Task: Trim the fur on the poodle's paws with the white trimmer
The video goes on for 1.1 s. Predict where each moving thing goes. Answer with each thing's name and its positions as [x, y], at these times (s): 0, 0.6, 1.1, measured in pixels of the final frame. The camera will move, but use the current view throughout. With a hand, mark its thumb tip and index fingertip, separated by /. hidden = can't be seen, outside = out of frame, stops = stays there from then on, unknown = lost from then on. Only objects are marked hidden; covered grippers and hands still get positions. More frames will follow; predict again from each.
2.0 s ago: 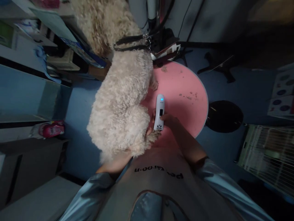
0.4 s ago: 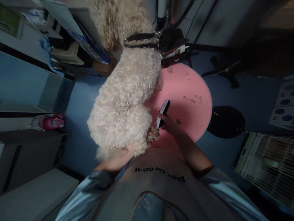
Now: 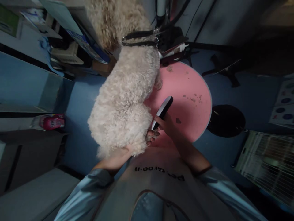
white electric pet trimmer: [162, 112] [174, 119] [172, 120]
left hand: [131, 149]/[133, 151] [131, 151]/[132, 153] [133, 147]/[135, 143]
right hand: [152, 117]/[157, 120] [164, 123]/[166, 117] [162, 126]/[165, 119]

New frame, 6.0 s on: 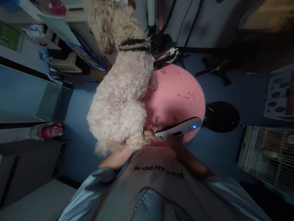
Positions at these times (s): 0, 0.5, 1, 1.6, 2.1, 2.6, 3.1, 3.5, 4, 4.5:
white electric pet trimmer: [178, 130] [181, 131] [171, 194] outside [129, 199] [130, 217] [129, 215] [130, 192] [120, 195] outside
right hand: [165, 133]/[171, 125] [175, 131]/[175, 126] [158, 178]/[169, 177] [126, 208]/[142, 205] [127, 179]/[128, 190] [127, 190]/[134, 204] [126, 187]/[132, 196] [130, 176]/[129, 179] [126, 185]/[122, 177] [129, 191]/[133, 207]

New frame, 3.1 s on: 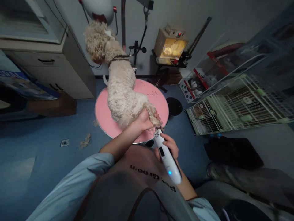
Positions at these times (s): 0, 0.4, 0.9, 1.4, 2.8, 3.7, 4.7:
white electric pet trimmer: [167, 157] [157, 149] [153, 152] [171, 154] [175, 138] [170, 147] [162, 152]
right hand: [153, 147]/[162, 142] [150, 143]/[152, 139] [152, 143]/[147, 138] [157, 145]/[167, 141] [165, 136]/[170, 130] [158, 144]/[168, 140] [158, 150]/[154, 146]

